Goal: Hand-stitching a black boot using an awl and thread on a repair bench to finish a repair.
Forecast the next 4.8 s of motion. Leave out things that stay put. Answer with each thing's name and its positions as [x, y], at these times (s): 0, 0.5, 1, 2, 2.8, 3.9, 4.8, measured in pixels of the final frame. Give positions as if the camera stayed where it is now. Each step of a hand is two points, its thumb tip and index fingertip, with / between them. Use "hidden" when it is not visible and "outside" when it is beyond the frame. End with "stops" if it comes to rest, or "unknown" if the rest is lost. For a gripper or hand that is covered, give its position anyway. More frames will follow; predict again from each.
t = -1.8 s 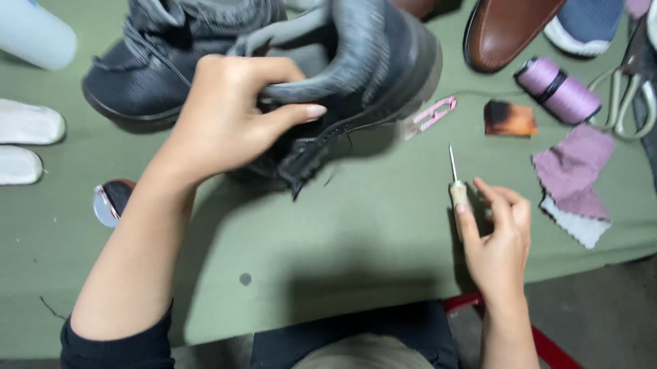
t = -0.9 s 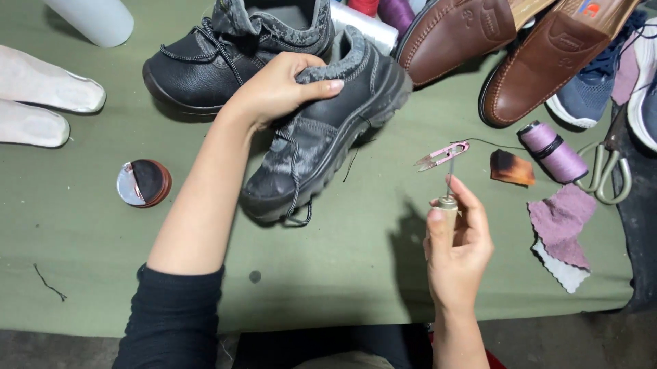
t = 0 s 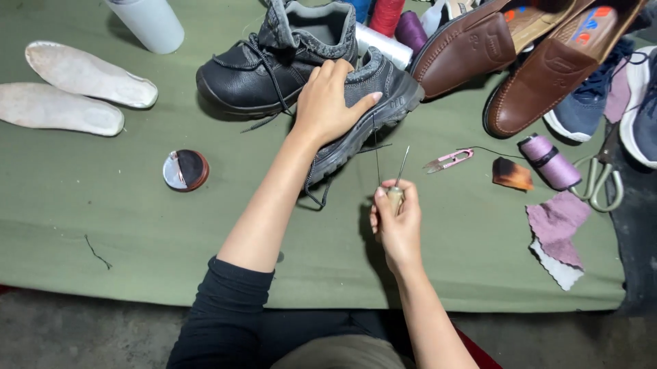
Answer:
black work boot with grey collar: [361, 115] [359, 123] [364, 131] [378, 123] [374, 128] [362, 136] [361, 136]
wooden-handled awl: [395, 193] [405, 232] [398, 241] [417, 171] [416, 153] hidden hidden
left hand: [378, 95]/[351, 72] [389, 111]/[366, 81] [393, 115]/[376, 87] [396, 123]/[381, 99] [400, 117]/[383, 98] [403, 112]/[389, 108] [403, 106]/[391, 106]
right hand: [380, 190]/[385, 188] [394, 231]/[396, 222] [395, 247]/[393, 225] [420, 178]/[412, 162] [433, 174]/[425, 161] [446, 143]/[424, 147] [414, 133]/[414, 141]

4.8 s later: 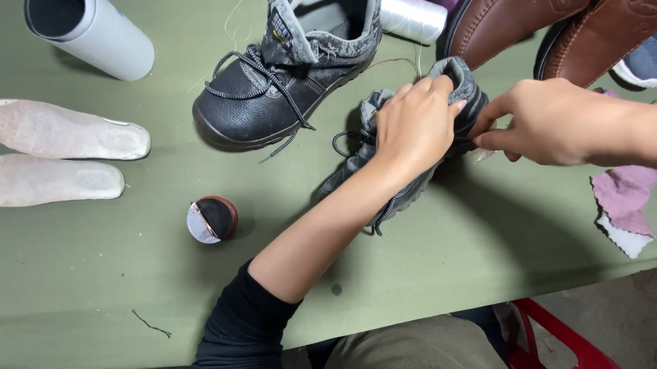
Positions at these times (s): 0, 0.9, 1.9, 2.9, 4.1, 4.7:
black work boot with grey collar: [406, 144] [426, 133] [432, 152] [418, 137] [428, 152] [474, 190]
wooden-handled awl: hidden [479, 161] [487, 167] hidden [482, 198] hidden
left hand: [457, 102]/[439, 102] [440, 104]/[423, 103] [471, 118]/[442, 118] [452, 90]/[433, 93] [493, 150]/[469, 145] [492, 235]/[490, 232]
right hand: [481, 140]/[476, 146] [501, 184]/[480, 160] [527, 190]/[488, 162] [485, 129]/[477, 130] [474, 202]/[477, 184] [480, 239]/[494, 251]

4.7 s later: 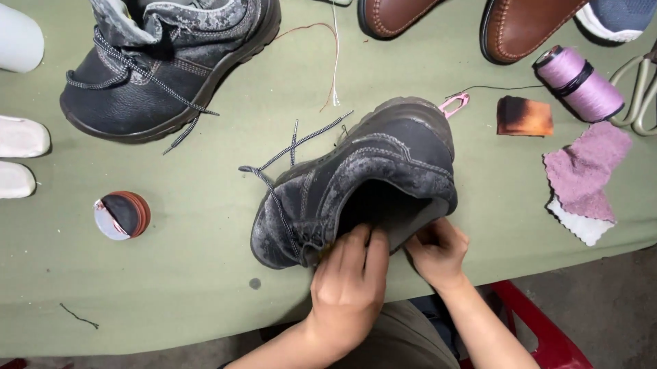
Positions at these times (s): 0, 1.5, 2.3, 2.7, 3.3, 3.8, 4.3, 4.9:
black work boot with grey collar: [357, 187] [347, 207] [364, 207] [363, 207] [364, 209] [361, 201] [361, 201] [359, 208]
left hand: [366, 240]/[377, 233] [350, 251]/[359, 272] [365, 247]/[375, 266] [345, 244]/[361, 264] [332, 262]/[354, 262] [364, 225]/[372, 227] [364, 236]/[368, 238] [344, 263]/[366, 243]
right hand: [413, 229]/[426, 242] [420, 235]/[431, 259] [425, 251]/[438, 256] [428, 239]/[431, 237] [408, 248]/[416, 250] [407, 242]/[403, 244] [408, 241]/[395, 237] [414, 255]/[431, 272]

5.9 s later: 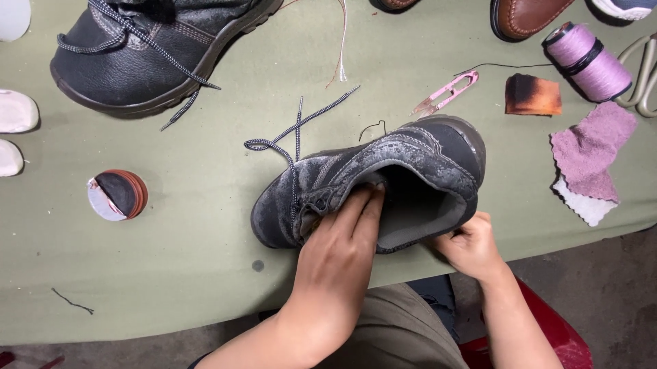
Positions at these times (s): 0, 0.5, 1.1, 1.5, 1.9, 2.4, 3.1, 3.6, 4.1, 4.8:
black work boot with grey collar: [372, 184] [371, 183] [371, 183] [368, 171] [363, 170] [362, 172] [360, 170] [356, 160] [336, 119] [331, 110]
left hand: [349, 240]/[377, 189] [355, 236]/[382, 194] [384, 256]/[390, 205] [397, 239]/[389, 210] [413, 231]/[382, 218] [374, 216]/[367, 201] [371, 244]/[376, 192] [346, 199]/[360, 215] [357, 136]/[362, 159] [352, 124]/[342, 124]
right hand: [438, 225]/[453, 241] [435, 229]/[448, 240] [430, 230]/[455, 241] [420, 229]/[441, 237] [421, 226]/[425, 228] [418, 228]/[436, 242] [414, 224]/[429, 232] [401, 206]/[401, 201] [386, 163]/[378, 165] [385, 159]/[366, 169]

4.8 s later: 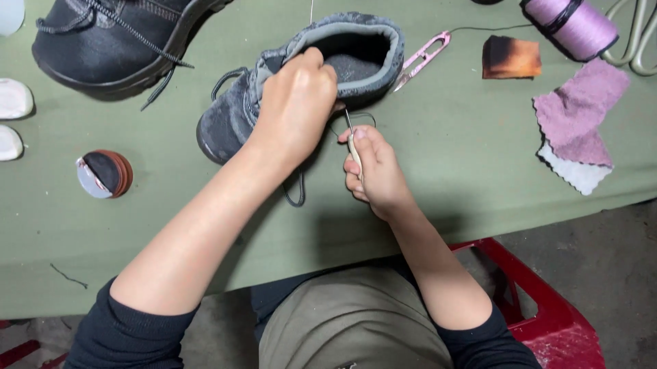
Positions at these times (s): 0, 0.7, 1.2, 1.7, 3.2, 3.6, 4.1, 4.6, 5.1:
black work boot with grey collar: [303, 82] [303, 87] [302, 86] [304, 86] [303, 90] [284, 97] [296, 83] [296, 80] [292, 71]
wooden-handled awl: [353, 144] [355, 159] [355, 161] [353, 156] [359, 169] [362, 182] [430, 134] [424, 154] [424, 154]
black stitching thread: [354, 117] [363, 124] [362, 124] [360, 126] [359, 132] [347, 123] [347, 123] [347, 123] [334, 102]
left hand: [326, 97]/[313, 95] [332, 90]/[321, 89] [336, 91]/[325, 84] [329, 88]/[329, 86] [333, 94]/[329, 89] [329, 90]/[325, 85] [318, 58]/[297, 48] [320, 63]/[295, 63] [311, 40]/[295, 32]
right hand: [359, 129]/[342, 141] [361, 143]/[349, 156] [361, 147]/[351, 158] [359, 151]/[356, 158] [368, 151]/[356, 160] [371, 172]/[356, 177] [428, 138]/[426, 126] [343, 124]/[353, 111] [347, 94]/[350, 99]

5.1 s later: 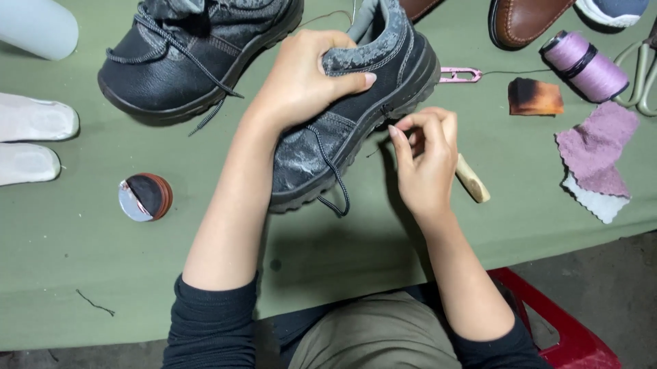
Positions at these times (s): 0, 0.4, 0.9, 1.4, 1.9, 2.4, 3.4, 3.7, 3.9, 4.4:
black work boot with grey collar: [352, 108] [357, 105] [365, 110] [358, 103] [362, 106] stops
wooden-handled awl: [469, 177] [469, 177] [467, 164] [466, 154] [450, 132] [455, 120] [438, 84] [437, 85] [438, 99] [438, 128]
black stitching thread: [384, 135] [396, 123] [406, 137] [399, 143] stops
left hand: [374, 82]/[357, 74] [381, 84]/[367, 70] [390, 90]/[381, 70] [381, 78]/[366, 60] [390, 87]/[380, 70] stops
right hand: [400, 129]/[402, 134] [407, 121]/[410, 121] [416, 122]/[408, 128] [463, 162]/[468, 147] [447, 142]/[446, 122] [463, 124]/[452, 109] [452, 69]/[442, 81] [463, 64]/[435, 74] [464, 94]/[433, 86] [441, 139]/[432, 120]

